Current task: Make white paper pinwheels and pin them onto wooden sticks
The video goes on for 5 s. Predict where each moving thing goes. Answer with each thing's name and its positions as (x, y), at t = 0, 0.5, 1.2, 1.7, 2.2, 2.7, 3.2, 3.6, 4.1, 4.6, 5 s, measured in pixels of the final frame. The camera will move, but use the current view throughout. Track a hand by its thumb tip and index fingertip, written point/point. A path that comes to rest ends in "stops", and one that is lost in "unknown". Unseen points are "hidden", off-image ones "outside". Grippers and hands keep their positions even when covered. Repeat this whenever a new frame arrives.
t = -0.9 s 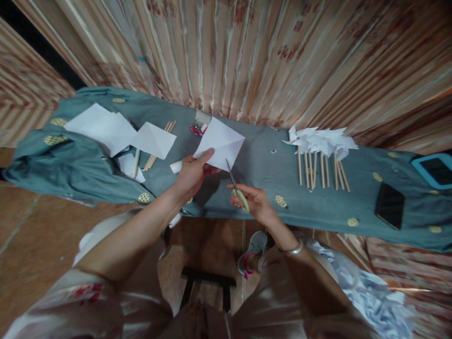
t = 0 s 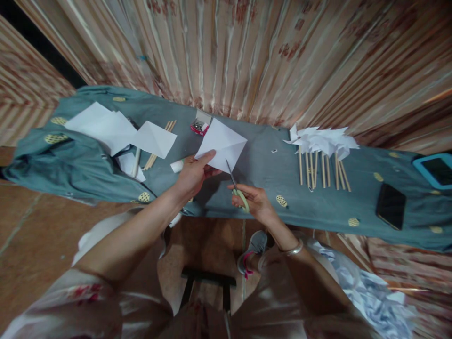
creased white paper square: (221, 146) (223, 147) (224, 150) (225, 151) (224, 152) (224, 152) (214, 141) (233, 169) (241, 169) (234, 167) (223, 152)
green-handled scissors: (235, 186) (235, 186) (235, 185) (236, 185) (236, 186) (236, 186) (242, 185) (262, 171) (260, 173) (253, 175) (249, 179)
left hand: (217, 151)/(216, 155) (219, 152)/(217, 156) (221, 153)/(218, 158) (221, 156)/(218, 159) (222, 156)/(219, 159) (223, 156)/(219, 159) (210, 148)/(209, 149) (229, 170)/(227, 170) (233, 165)/(238, 172) (239, 178)/(234, 175) (226, 161)/(221, 158)
right hand: (231, 199)/(227, 190) (231, 199)/(228, 190) (230, 201)/(228, 190) (231, 200)/(229, 190) (231, 200)/(229, 191) (230, 200)/(229, 191) (238, 196)/(235, 190) (256, 176)/(252, 174) (246, 182)/(252, 173) (238, 184)/(246, 176) (238, 188)/(238, 183)

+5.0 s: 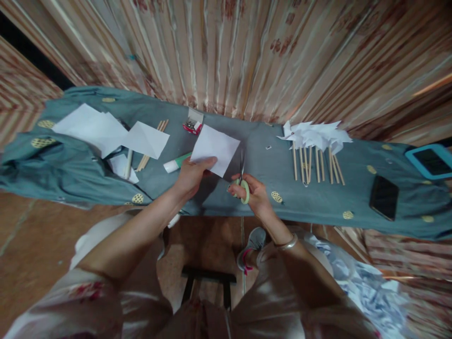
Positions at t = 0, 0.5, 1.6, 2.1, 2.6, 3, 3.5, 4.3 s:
green-handled scissors: (242, 177) (228, 190) (228, 187) stops
right hand: (231, 186)/(232, 181) (221, 203)/(222, 198) (222, 200)/(222, 194) stops

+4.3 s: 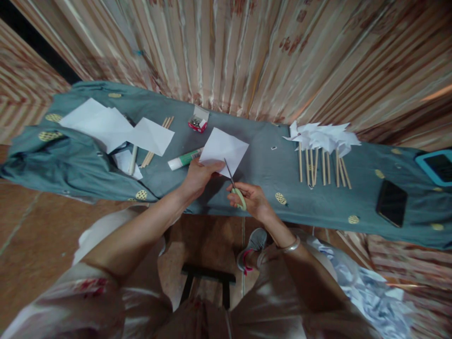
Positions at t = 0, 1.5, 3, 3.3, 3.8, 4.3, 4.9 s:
creased white paper square: (224, 152) (214, 142) (237, 164) (240, 161) (234, 160) (216, 143) (218, 145)
green-handled scissors: (234, 185) (246, 177) (262, 168) (262, 170) (257, 171) (240, 181) (236, 184)
left hand: (227, 164)/(221, 161) (221, 153)/(215, 152) (231, 166)/(229, 164) (228, 159)/(232, 160) (231, 160)/(232, 162) (211, 141)/(216, 143) (212, 147)/(221, 146)
right hand: (225, 199)/(229, 192) (241, 185)/(238, 184) (248, 175)/(252, 170) (247, 174)/(253, 171) (243, 174)/(248, 172) (237, 187)/(232, 186) (231, 194)/(229, 192)

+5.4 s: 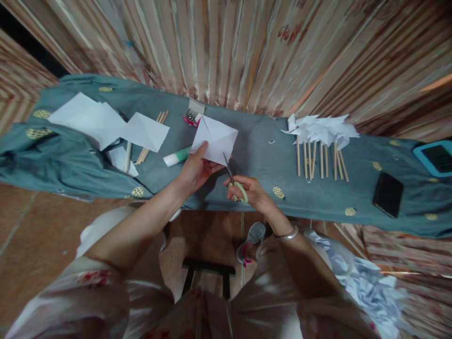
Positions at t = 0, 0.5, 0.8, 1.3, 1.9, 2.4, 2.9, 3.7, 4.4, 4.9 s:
creased white paper square: (214, 140) (214, 140) (214, 140) (213, 141) (217, 145) (219, 147) (219, 147) (219, 148) (217, 144) (210, 141)
green-handled scissors: (232, 179) (232, 179) (232, 179) (231, 179) (232, 178) (232, 179) (232, 178) (231, 179) (232, 180) (247, 177)
left hand: (208, 143)/(217, 141) (208, 140)/(217, 141) (208, 142)/(216, 140) (207, 142)/(217, 141) (211, 148)/(220, 145) (212, 150)/(221, 150) (212, 149)/(219, 150) (214, 149)/(220, 149) (211, 146)/(215, 146) (205, 141)/(207, 140)
right hand: (228, 189)/(226, 187) (225, 190)/(225, 187) (225, 192)/(226, 188) (224, 193)/(226, 188) (225, 192)/(227, 188) (225, 190)/(226, 188) (224, 191)/(227, 188) (225, 190)/(227, 188) (225, 191)/(227, 190) (241, 185)/(240, 187)

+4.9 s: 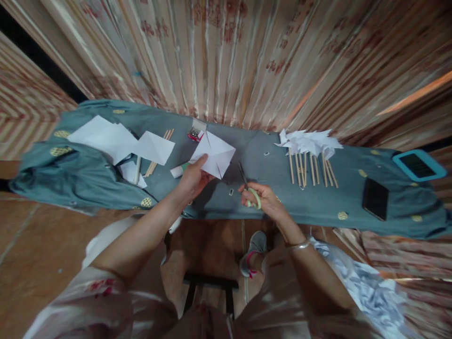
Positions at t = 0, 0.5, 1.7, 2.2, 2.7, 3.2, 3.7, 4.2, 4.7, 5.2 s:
creased white paper square: (213, 154) (230, 177) (221, 160) (208, 149) (213, 151) (215, 153) (214, 153) (214, 153) (213, 152) (216, 156)
green-handled scissors: (246, 186) (262, 171) (243, 166) (231, 185) (225, 192) stops
left hand: (209, 155)/(210, 154) (226, 175)/(228, 173) (224, 169)/(219, 173) (214, 161)/(207, 158) (221, 166)/(213, 164) (221, 169)/(213, 165) (221, 168)/(213, 165) (220, 168)/(213, 166) (220, 167)/(212, 164) (223, 170)/(214, 167)
right hand: (242, 193)/(240, 195) (248, 181)/(252, 176) (227, 170)/(234, 167) (221, 191)/(222, 192) (214, 202)/(217, 202) (216, 200)/(218, 201) stops

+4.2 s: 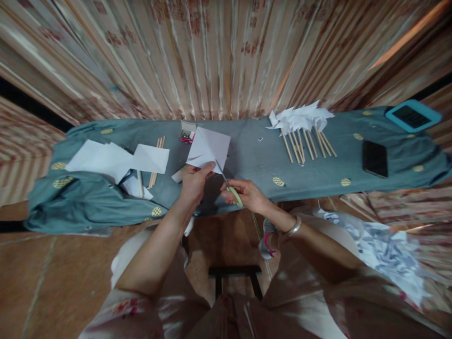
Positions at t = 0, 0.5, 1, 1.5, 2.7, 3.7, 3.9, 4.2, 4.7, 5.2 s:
creased white paper square: (209, 151) (208, 150) (212, 153) (213, 154) (214, 161) (234, 178) (238, 178) (239, 182) (233, 180) (234, 182)
green-handled scissors: (227, 184) (227, 183) (228, 183) (228, 182) (251, 171) (260, 158) stops
left hand: (219, 163)/(211, 163) (218, 163)/(210, 162) (221, 165)/(212, 164) (222, 167)/(213, 164) (221, 172)/(213, 168) (236, 182)/(229, 179) (237, 183)/(233, 179) (240, 183)/(234, 181) (227, 163)/(224, 176) (226, 169)/(226, 172)
right hand: (220, 198)/(223, 195) (220, 198)/(223, 194) (220, 197)/(224, 193) (220, 195)/(224, 193) (252, 180)/(256, 170) (269, 159)/(265, 163) (253, 155)/(252, 155) (235, 165)/(234, 162) (233, 166)/(232, 163) (231, 167)/(230, 164)

